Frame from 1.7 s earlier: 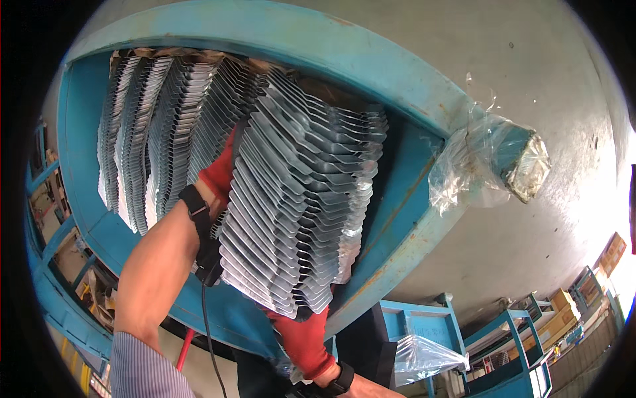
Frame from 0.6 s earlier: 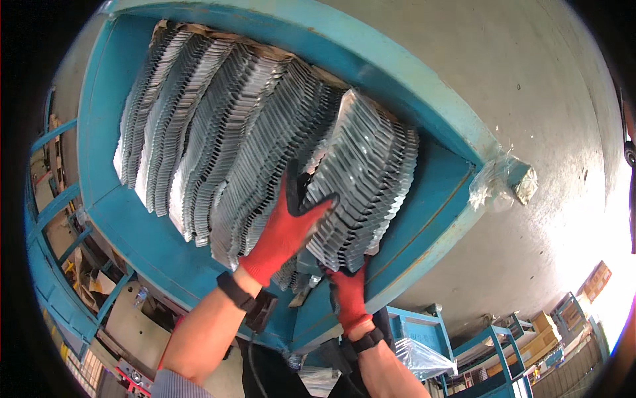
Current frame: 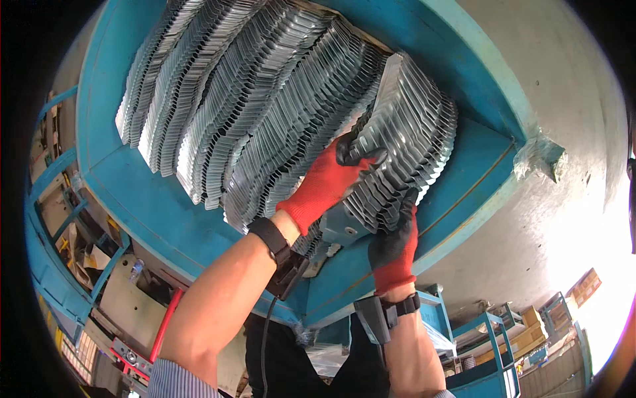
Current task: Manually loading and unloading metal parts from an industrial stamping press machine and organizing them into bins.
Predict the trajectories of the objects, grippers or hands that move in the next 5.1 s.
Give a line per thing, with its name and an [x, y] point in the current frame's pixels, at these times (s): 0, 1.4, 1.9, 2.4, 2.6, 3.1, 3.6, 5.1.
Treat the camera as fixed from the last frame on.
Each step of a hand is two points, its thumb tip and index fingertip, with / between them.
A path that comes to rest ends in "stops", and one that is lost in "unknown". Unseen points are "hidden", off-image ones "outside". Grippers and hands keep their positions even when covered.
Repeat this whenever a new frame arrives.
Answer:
left hand: [365, 161]/[365, 140] [330, 161]/[332, 151] [207, 293]/[204, 272] [148, 254]/[150, 246] [159, 266]/[162, 262] [224, 368]/[225, 357] [226, 344]/[231, 335] [67, 298]/[73, 300]
right hand: [412, 201]/[397, 184] [405, 265]/[426, 232] [362, 226]/[370, 175] [255, 337]/[262, 313] [208, 343]/[211, 320] [314, 353]/[322, 340] [365, 359]/[373, 343] unknown

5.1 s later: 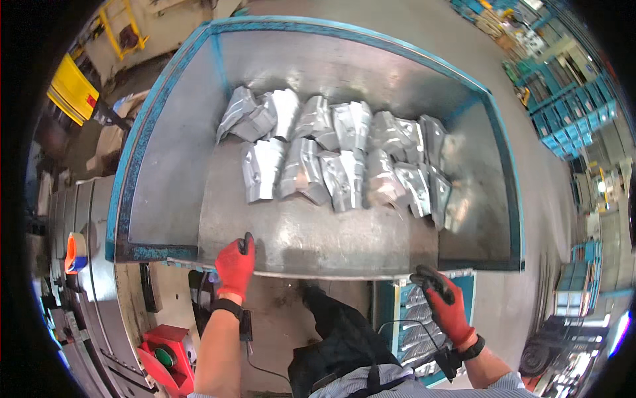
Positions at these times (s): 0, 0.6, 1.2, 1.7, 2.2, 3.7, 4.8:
small stack of stamped metal parts: [302, 172] [302, 172] [299, 172] [289, 202] [294, 193] [109, 387] [106, 385]
left hand: [250, 237]/[245, 252] [257, 253]/[250, 261] [256, 255]/[251, 264] [254, 254]/[248, 261] [261, 287]/[249, 279] outside outside
right hand: [425, 287]/[422, 268] [321, 185]/[302, 207] [320, 183]/[306, 182] [309, 215]/[297, 211] [311, 225]/[305, 204] [107, 363]/[95, 343] [122, 346]/[95, 327]

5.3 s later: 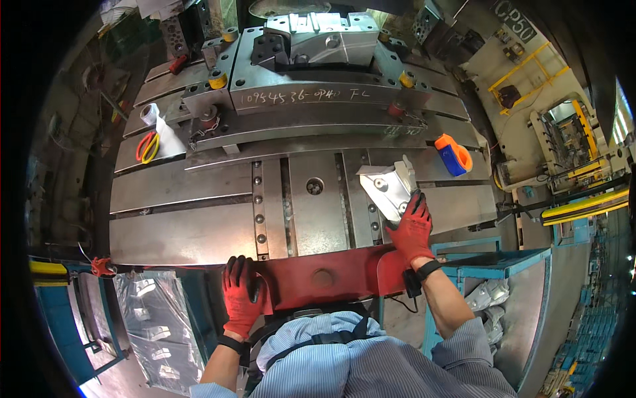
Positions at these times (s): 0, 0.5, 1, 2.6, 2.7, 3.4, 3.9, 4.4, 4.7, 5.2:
stamped silver metal part: hidden hidden hidden [319, 56] [323, 56] [330, 48] stops
left hand: [259, 283]/[246, 260] [258, 281]/[245, 260] [259, 281]/[239, 261] [261, 280]/[240, 261] [258, 273]/[239, 256] [236, 296]/[219, 286] [242, 302]/[238, 292] [257, 296]/[243, 280] [258, 292]/[240, 278] [245, 299]/[236, 283]
right hand: [387, 225]/[418, 192] [391, 223]/[416, 189] [411, 227]/[431, 187] [347, 67]/[326, 32] [341, 63]/[334, 32] [342, 104]/[344, 60] [450, 255]/[442, 252] [404, 279]/[396, 272] [402, 279]/[394, 274] [404, 276]/[400, 269]

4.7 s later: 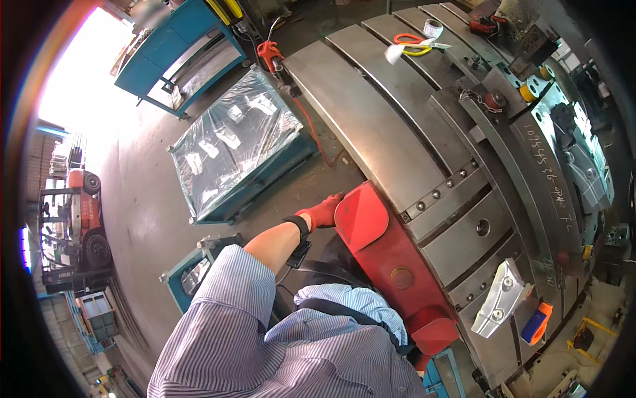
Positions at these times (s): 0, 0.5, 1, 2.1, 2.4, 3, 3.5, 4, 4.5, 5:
stamped silver metal part: [588, 174] [588, 174] [588, 174] [588, 174] [577, 171] [531, 218] [377, 121] [356, 101] stops
left hand: [348, 220]/[349, 196] [337, 213]/[345, 195] [330, 212]/[339, 196] [570, 141]/[558, 115] [566, 135]/[558, 119] [512, 179]/[511, 166] [377, 89]/[366, 85] [397, 122]/[398, 97] [384, 138]/[385, 112] [361, 199]/[369, 171]
right hand: [416, 340]/[417, 330] [416, 339]/[421, 332] [408, 343]/[416, 334] [471, 296]/[507, 301] [471, 294]/[506, 298] [474, 298]/[515, 300] [476, 302]/[516, 303] [474, 302]/[515, 302] [480, 308]/[520, 307] [567, 226]/[599, 204]

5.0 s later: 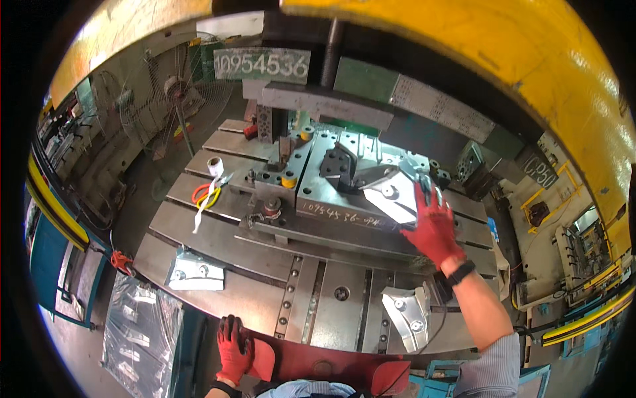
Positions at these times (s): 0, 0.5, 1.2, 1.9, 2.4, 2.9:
stamped silver metal part: [399, 194] [367, 180] [386, 176] [386, 176] [386, 176] hidden
left hand: [248, 341]/[236, 320] [247, 338]/[238, 320] [239, 338]/[232, 325] [196, 336]/[200, 330] [213, 344]/[217, 336] [217, 345]/[223, 339]
right hand: [404, 230]/[419, 184] [384, 182]/[378, 162] [386, 208]/[387, 178] [394, 390]/[395, 383] [379, 382]/[384, 373] [377, 383]/[389, 373]

